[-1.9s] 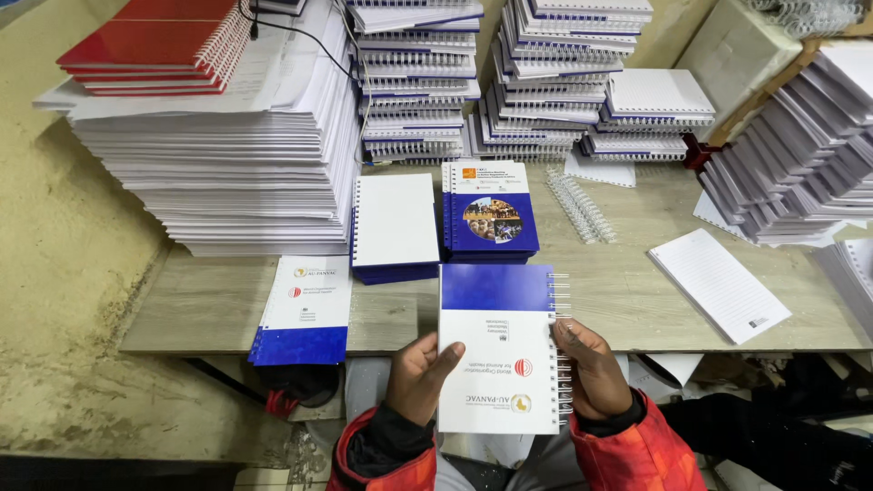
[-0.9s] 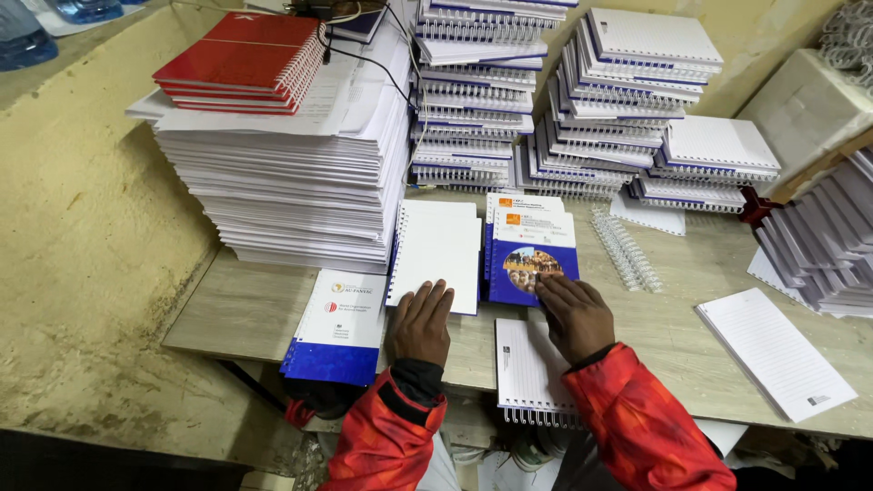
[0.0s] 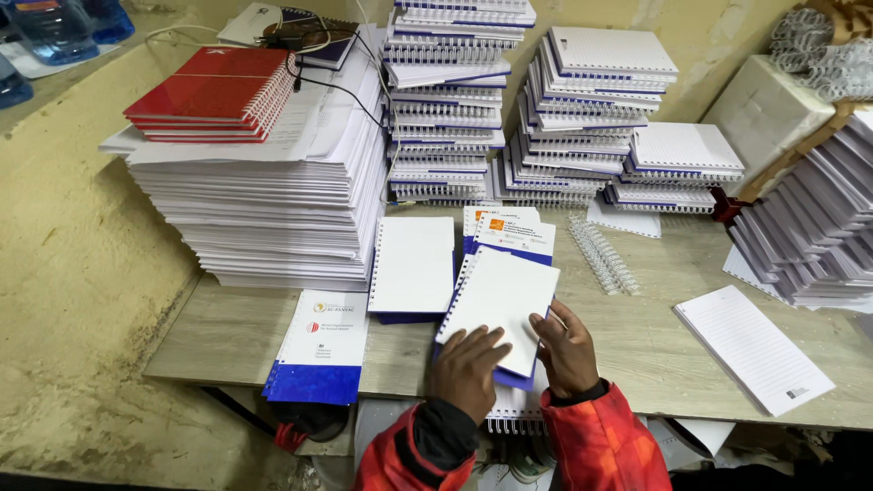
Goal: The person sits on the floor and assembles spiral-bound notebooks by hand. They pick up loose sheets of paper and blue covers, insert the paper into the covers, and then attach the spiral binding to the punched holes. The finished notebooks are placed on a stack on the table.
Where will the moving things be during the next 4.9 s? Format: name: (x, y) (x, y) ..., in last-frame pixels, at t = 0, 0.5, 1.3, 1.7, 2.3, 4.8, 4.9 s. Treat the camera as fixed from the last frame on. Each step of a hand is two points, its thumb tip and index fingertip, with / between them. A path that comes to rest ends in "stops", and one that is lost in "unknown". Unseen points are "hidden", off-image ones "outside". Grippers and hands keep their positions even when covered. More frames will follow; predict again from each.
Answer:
lined paper block with wire binding: (516, 406) (516, 406) (539, 376) (546, 394) (491, 389) (610, 40) (610, 40)
blue front cover with photo circle: (507, 371) (518, 382) (634, 355) (684, 363) (602, 412) hidden hidden
white punched back cover: (498, 308) (505, 309) (633, 354) (690, 367) (603, 410) hidden hidden
left hand: (490, 380)/(512, 353) (488, 309)/(470, 287) (479, 410)/(471, 439) (536, 463)/(540, 466) (527, 451)/(523, 446) unknown
right hand: (541, 325)/(544, 309) (549, 318)/(553, 301) (625, 386)/(627, 406) (683, 413)/(682, 419) (628, 448)/(623, 433) (644, 111)/(645, 115) (641, 145)/(643, 142)

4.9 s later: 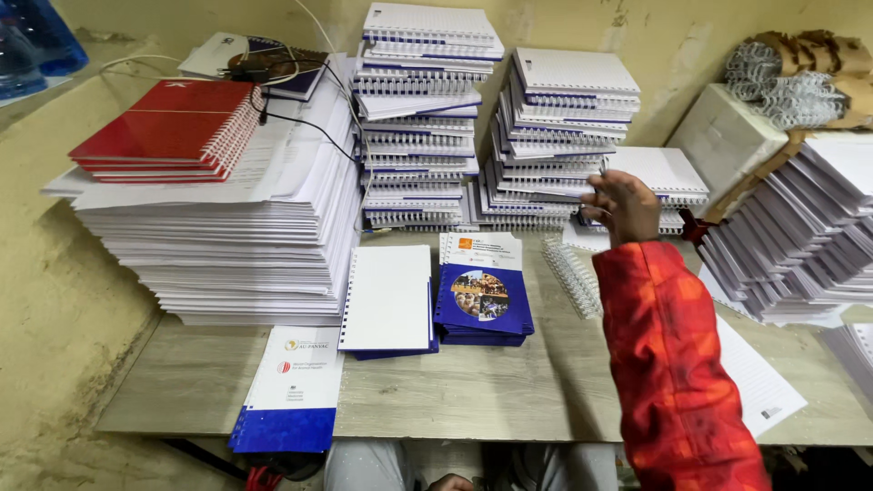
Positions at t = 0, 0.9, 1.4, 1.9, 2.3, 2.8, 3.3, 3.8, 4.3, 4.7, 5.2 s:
stack of punched lined sheets: (754, 382) (672, 396) (546, 445) (517, 382) (521, 395) (508, 377) stops
right hand: (607, 177)/(609, 173) (672, 384)/(706, 400) (583, 448)/(574, 424) (537, 413)/(540, 394) (544, 421)/(546, 399) (532, 398)/(536, 375) (527, 396)/(530, 369) stops

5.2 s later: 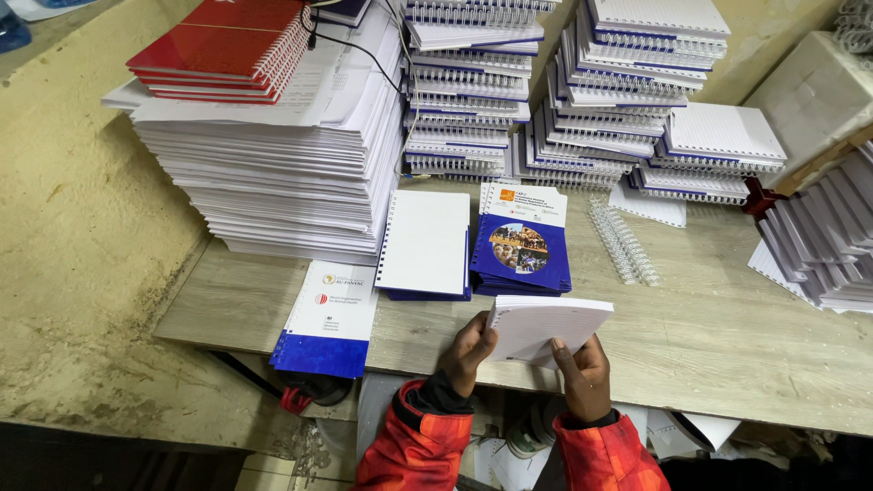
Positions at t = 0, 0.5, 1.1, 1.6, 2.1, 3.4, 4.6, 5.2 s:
stack of punched lined sheets: (547, 327) (544, 329) (550, 350) (540, 371) (579, 345) (493, 416) (498, 362) (551, 295)
white and blue logo sheet: (327, 318) (327, 318) (327, 318) (327, 318) (327, 318) (385, 273) (512, 430) (546, 317)
left hand: (495, 336)/(511, 325) (497, 337)/(509, 327) (513, 368)/(527, 357) (502, 355)/(473, 377) (536, 358)/(538, 343) (484, 395)/(497, 388) (477, 423)/(486, 393) (522, 337)/(510, 303)
right hand: (559, 348)/(562, 328) (558, 351)/(561, 333) (561, 370)/(567, 332) (613, 410)/(586, 363) (592, 365)/(599, 346) (447, 322)/(448, 312) (590, 386)/(587, 427) (570, 338)/(574, 326)

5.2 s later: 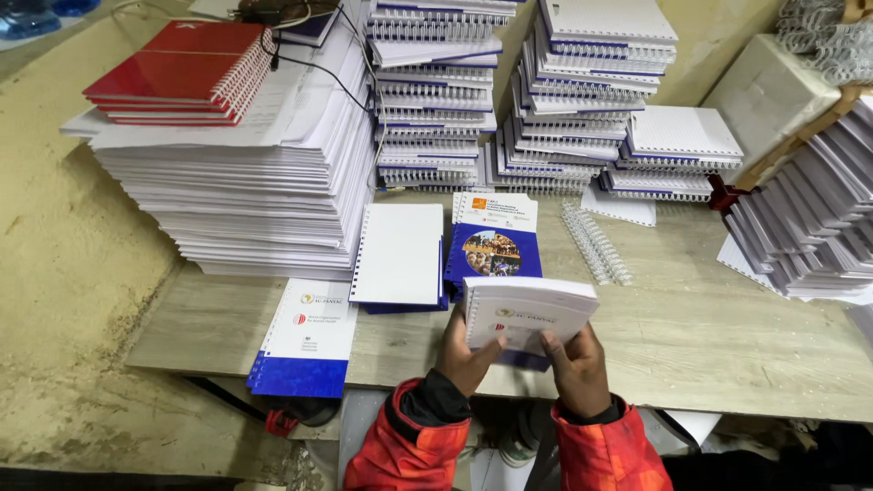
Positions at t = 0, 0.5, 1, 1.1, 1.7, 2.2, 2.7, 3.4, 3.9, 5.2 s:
stack of punched lined sheets: (529, 303) (515, 392) (528, 366) (529, 343) (526, 341) (497, 386) (515, 403) (517, 403) (513, 382) (511, 370)
white wire binding coil: (589, 244) (589, 244) (589, 244) (589, 244) (589, 244) (579, 232) (619, 202) (600, 280) (532, 441) (519, 423)
white wire binding coil: (599, 244) (599, 244) (599, 244) (599, 244) (599, 244) (584, 229) (581, 266) (590, 234) stops
white wire binding coil: hidden hidden hidden hidden hidden (590, 227) (610, 178) (632, 222) stops
left hand: (502, 346)/(490, 313) (512, 434)/(515, 412) (474, 366)/(479, 354) (480, 351)/(480, 335) (488, 344)/(479, 334) (463, 416)/(463, 408) (474, 425)/(476, 413) (475, 423)/(479, 415) (474, 410)/(480, 401) (488, 429)/(478, 428)
right hand: (551, 344)/(555, 332) (566, 411)/(552, 400) (574, 386)/(566, 379) (577, 366)/(573, 365) (567, 354)/(583, 373) (591, 242)/(618, 240) (627, 220)/(639, 206) (607, 300)/(606, 298) (503, 440)/(497, 439) (500, 427)/(497, 436)

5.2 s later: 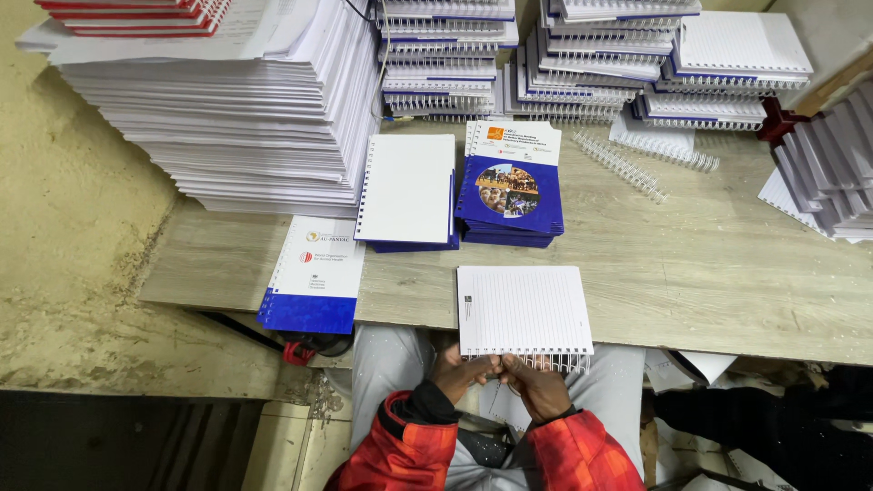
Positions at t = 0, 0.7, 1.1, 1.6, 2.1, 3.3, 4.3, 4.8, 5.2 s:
stack of punched lined sheets: (524, 311) (530, 308) (527, 308) (528, 309) (526, 312) (578, 308) (582, 337) (610, 302) (630, 310)
white and blue logo sheet: hidden hidden hidden hidden hidden (575, 303) (581, 333) hidden hidden
white wire binding coil: (529, 361) (536, 358) (535, 356) (530, 355) (532, 358) (642, 350) (595, 380) (601, 350) (650, 370)
left hand: (498, 367)/(488, 365) (499, 356)/(497, 355) (499, 355)/(499, 357) (491, 353)/(491, 350) (493, 350)/(491, 352) (533, 408)/(531, 384) (511, 377)/(512, 371) (434, 282)/(431, 251) (414, 271)/(424, 261)
right hand: (511, 365)/(507, 373) (541, 369)/(532, 374) (549, 352)/(539, 350) (579, 353)/(571, 363) (596, 348)/(584, 387) (593, 352)/(603, 370) (606, 361)/(607, 356) (589, 354)/(590, 311) (525, 242)/(510, 216)

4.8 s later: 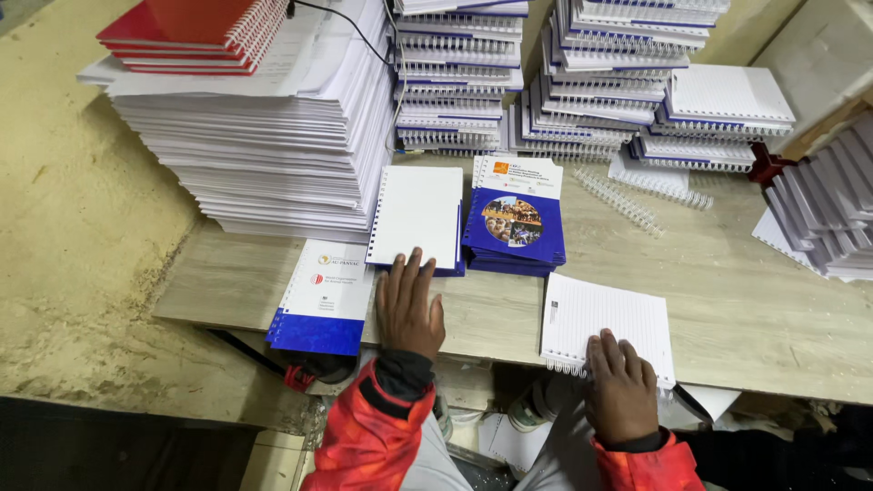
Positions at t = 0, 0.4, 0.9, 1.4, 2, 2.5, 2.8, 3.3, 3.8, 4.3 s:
stack of punched lined sheets: (607, 327) (624, 331) (624, 331) (624, 331) (606, 334) (489, 366) (484, 355) (486, 356) (497, 364) (544, 368)
white wire binding coil: (597, 372) (641, 384) (641, 384) (641, 384) (616, 378) (542, 379) (537, 362) (536, 365) (544, 377) (579, 419)
blue front cover with photo circle: (514, 210) (515, 209) (475, 255) (492, 309) (783, 340) (737, 313) (609, 375) (594, 381) (579, 384) hidden
white punched back cover: (416, 215) (415, 228) (528, 279) (492, 312) (780, 336) (739, 312) (606, 374) (591, 379) (582, 383) hidden
left hand: (438, 304)/(436, 274) (419, 293)/(430, 283) (502, 353)/(510, 327) (470, 325)/(446, 298) (567, 374)/(583, 407) (523, 422)/(532, 415) (526, 413)/(527, 409) (527, 414)/(515, 403) (522, 430)/(520, 390) (506, 398)/(469, 369)
right hand: (588, 382)/(589, 339) (526, 270)/(512, 244) (551, 312)/(554, 294) (508, 332)/(512, 313) (765, 367)/(783, 368) (734, 354)/(751, 342) (637, 401)/(638, 381) (618, 402)/(620, 392) (604, 406)/(593, 389) (569, 409)/(560, 403)

